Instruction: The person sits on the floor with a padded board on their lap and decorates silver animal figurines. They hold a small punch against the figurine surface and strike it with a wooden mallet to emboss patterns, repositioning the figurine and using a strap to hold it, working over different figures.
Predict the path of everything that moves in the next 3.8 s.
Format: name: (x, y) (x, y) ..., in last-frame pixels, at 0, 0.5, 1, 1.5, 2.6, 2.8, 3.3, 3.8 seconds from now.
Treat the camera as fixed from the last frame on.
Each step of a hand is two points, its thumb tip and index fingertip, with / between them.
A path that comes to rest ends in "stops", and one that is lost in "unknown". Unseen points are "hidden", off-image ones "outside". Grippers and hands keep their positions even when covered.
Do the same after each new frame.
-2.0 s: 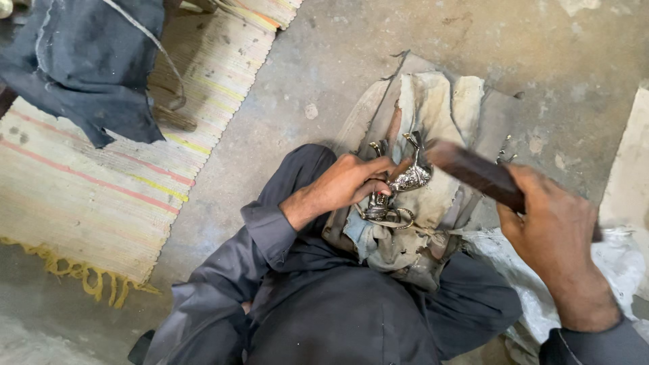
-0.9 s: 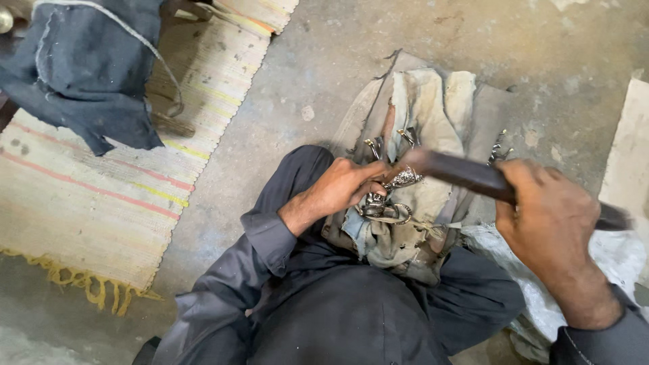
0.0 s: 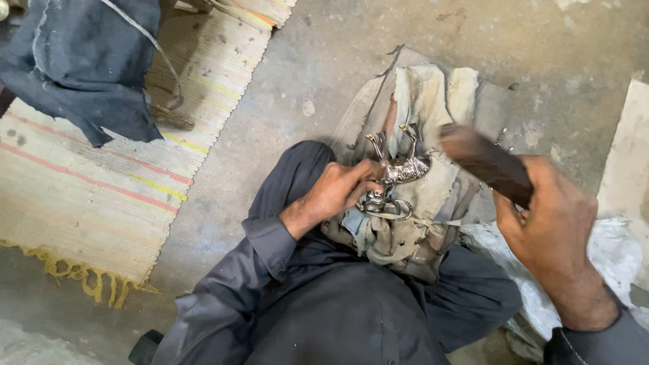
dark wooden mallet stick: (507, 177) (499, 181) (499, 191) (512, 194) (503, 194) (498, 197) (508, 173) (496, 198)
small brown punch: (377, 174) (382, 181) (384, 188) (387, 179) (407, 161) (405, 165) (405, 160) (394, 153)
left hand: (369, 185)/(378, 171) (366, 191)/(374, 181) (367, 192)/(372, 186) (378, 191)/(387, 175) (391, 179)/(403, 161) (390, 180)/(402, 161) (393, 183)/(395, 162) (389, 179)/(391, 159)
right hand: (498, 186)/(514, 165) (488, 187)/(496, 166) (489, 200)/(490, 175) (512, 202)/(499, 181) (488, 202)/(507, 191) (490, 202)/(498, 183) (495, 187)/(512, 171) (485, 209)/(491, 184)

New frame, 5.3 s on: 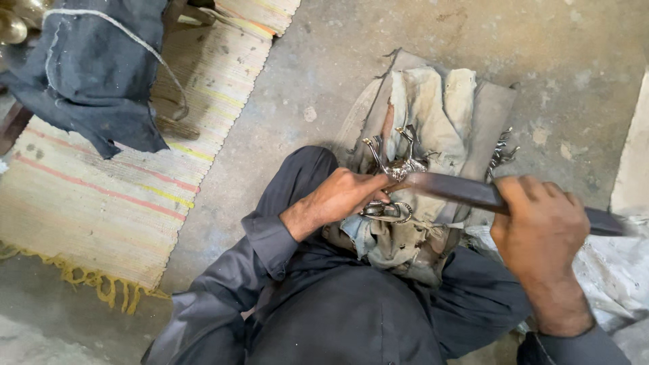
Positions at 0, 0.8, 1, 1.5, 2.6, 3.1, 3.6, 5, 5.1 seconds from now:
small brown punch: (396, 188) (324, 157) hidden hidden hidden (351, 198) (373, 195) (351, 206) (348, 203)
silver ram figurine with curved horns: (398, 172) (391, 179) (391, 179) (393, 179) (415, 182) (415, 182) (415, 182) (443, 186) (444, 194)
beige cord strap: (389, 219) (389, 219) (385, 220) (376, 218) (346, 221) (403, 200) (420, 189) (409, 205) (408, 205)
left hand: (380, 195)/(387, 181) (321, 165)/(327, 156) (349, 162)/(352, 155) (349, 121)/(343, 125) (380, 284)/(373, 275) (355, 204)/(358, 190) (372, 204)/(375, 193) (353, 219)/(350, 200) (351, 216)/(348, 197)
right hand: (506, 209)/(501, 191) (455, 295)/(465, 287) (459, 262)/(466, 258) (402, 220)/(403, 213) (430, 193)/(422, 194) (447, 184)/(437, 187) (444, 155)/(448, 146) (441, 201)/(476, 168) (442, 203)/(475, 181)

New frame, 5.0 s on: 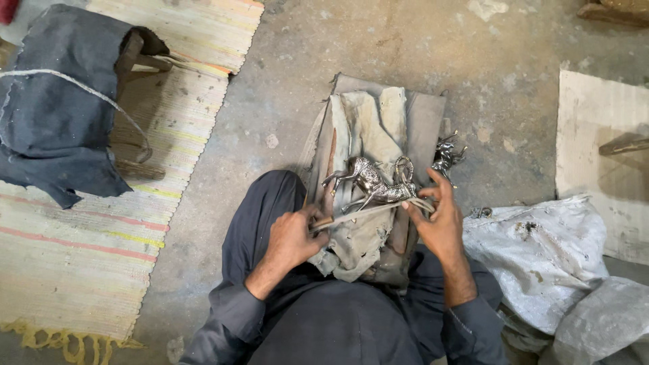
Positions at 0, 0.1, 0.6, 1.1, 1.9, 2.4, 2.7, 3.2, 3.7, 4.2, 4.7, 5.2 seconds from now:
small brown punch: (321, 223) (318, 220) (327, 200) (339, 228) (334, 237) (332, 237) (337, 224) (315, 212) (315, 220) (337, 210) (300, 200) (330, 235)
beige cord strap: (367, 211) (366, 212) (356, 199) (364, 223) (364, 244) (362, 235) (364, 233) (346, 232) (354, 240) (358, 234) (347, 235) (358, 238)
left hand: (326, 235)/(320, 217) (323, 232)/(317, 214) (339, 202)/(336, 196) (352, 237)/(340, 231) (345, 248)/(337, 229) (332, 241)/(327, 224) (338, 234)/(332, 216) (311, 220)/(310, 200) (332, 226)/(328, 204) (344, 214)/(339, 198) (320, 203)/(313, 195) (336, 242)/(332, 217)
right hand: (405, 206)/(430, 171) (406, 207)/(431, 182) (355, 228)/(366, 222) (373, 246)/(375, 239) (370, 253)/(379, 241) (383, 233)/(382, 245) (389, 229)/(390, 243) (378, 233)/(377, 237) (381, 254)/(386, 256) (373, 233)/(382, 228) (373, 239)/(382, 230) (374, 240)/(386, 231)

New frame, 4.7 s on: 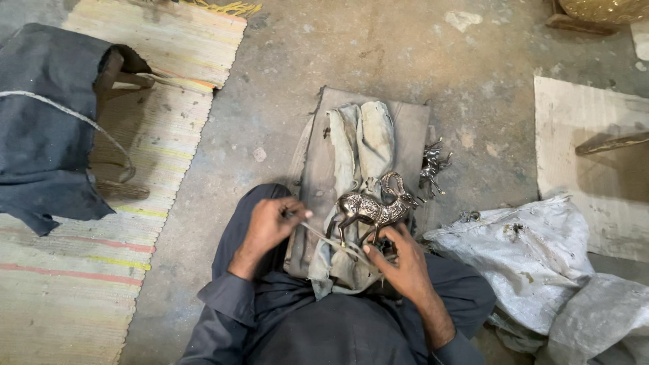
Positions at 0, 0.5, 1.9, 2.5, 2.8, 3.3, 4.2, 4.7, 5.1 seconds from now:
small brown punch: (291, 213) (323, 247) (323, 224) (323, 222) (322, 223) (323, 223) (323, 222) (258, 190) (279, 174)
beige cord strap: (340, 246) (351, 249) (359, 241) (359, 240) (360, 239) (360, 240) (360, 235) (329, 222) (332, 222)
left hand: (311, 215)/(304, 207) (329, 254)/(324, 229) (334, 230)/(328, 225) (337, 230)/(327, 227) (336, 230)/(327, 226) (336, 229)/(327, 227) (336, 231)/(327, 226) (270, 189)/(264, 185) (288, 178)/(295, 171)
right hand: (366, 249)/(375, 239) (367, 250)/(378, 240) (373, 259)/(382, 260) (383, 251)/(383, 243) (381, 247)/(386, 241) (381, 249)/(387, 249) (382, 240)/(389, 238) (367, 250)/(393, 224) (371, 248)/(404, 216)

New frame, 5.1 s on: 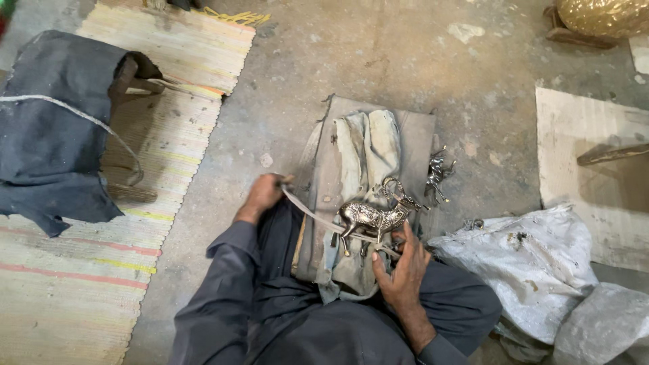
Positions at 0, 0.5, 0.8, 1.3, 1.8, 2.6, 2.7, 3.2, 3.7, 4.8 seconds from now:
small brown punch: (284, 179) hidden hidden hidden hidden hidden hidden (287, 179) (329, 184) (402, 206)
beige cord strap: (337, 228) (344, 231) (344, 226) (342, 227) (342, 230) (340, 232) (340, 232) (387, 250) stops
left hand: (293, 183)/(300, 177) (331, 173)/(333, 169) (325, 172)/(323, 172) (326, 182)/(325, 174) (317, 176)/(315, 175) (318, 172)/(315, 175) (317, 173)/(313, 176) (287, 182)/(288, 170) (344, 213)/(340, 194) (392, 216)/(393, 204)
right hand: (375, 254)/(408, 223) (378, 253)/(402, 224) (379, 252)/(398, 226) (375, 252)/(391, 235) (374, 255)/(390, 239) (372, 258)/(388, 242) (372, 258)/(388, 242) (424, 231)/(432, 225) (401, 229)/(393, 234) (492, 222)/(489, 197)

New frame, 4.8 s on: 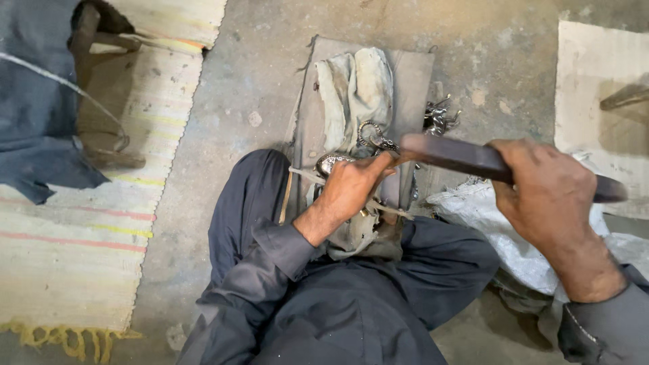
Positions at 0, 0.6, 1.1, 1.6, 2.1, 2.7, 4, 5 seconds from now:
dark wooden mallet stick: (507, 166) (520, 174) (530, 165) (520, 176) (521, 173) (515, 165) (509, 167) (502, 155)
small brown punch: (398, 161) (402, 166) (403, 163) (401, 165) (395, 163) (398, 166) (385, 170) (375, 171)
left hand: (387, 172)/(388, 159) (381, 176)/(392, 160) (383, 177)/(393, 159) (387, 176)/(390, 161) (376, 176)/(388, 157) (378, 181)/(386, 164) (373, 184)/(375, 169) (372, 182)/(373, 167)
right hand: (493, 173)/(491, 146) (505, 183)/(502, 156) (512, 168)/(527, 146) (507, 183)/(504, 158) (505, 182)/(501, 158) (500, 180)/(509, 150) (499, 181)/(491, 155) (501, 159)/(481, 140)

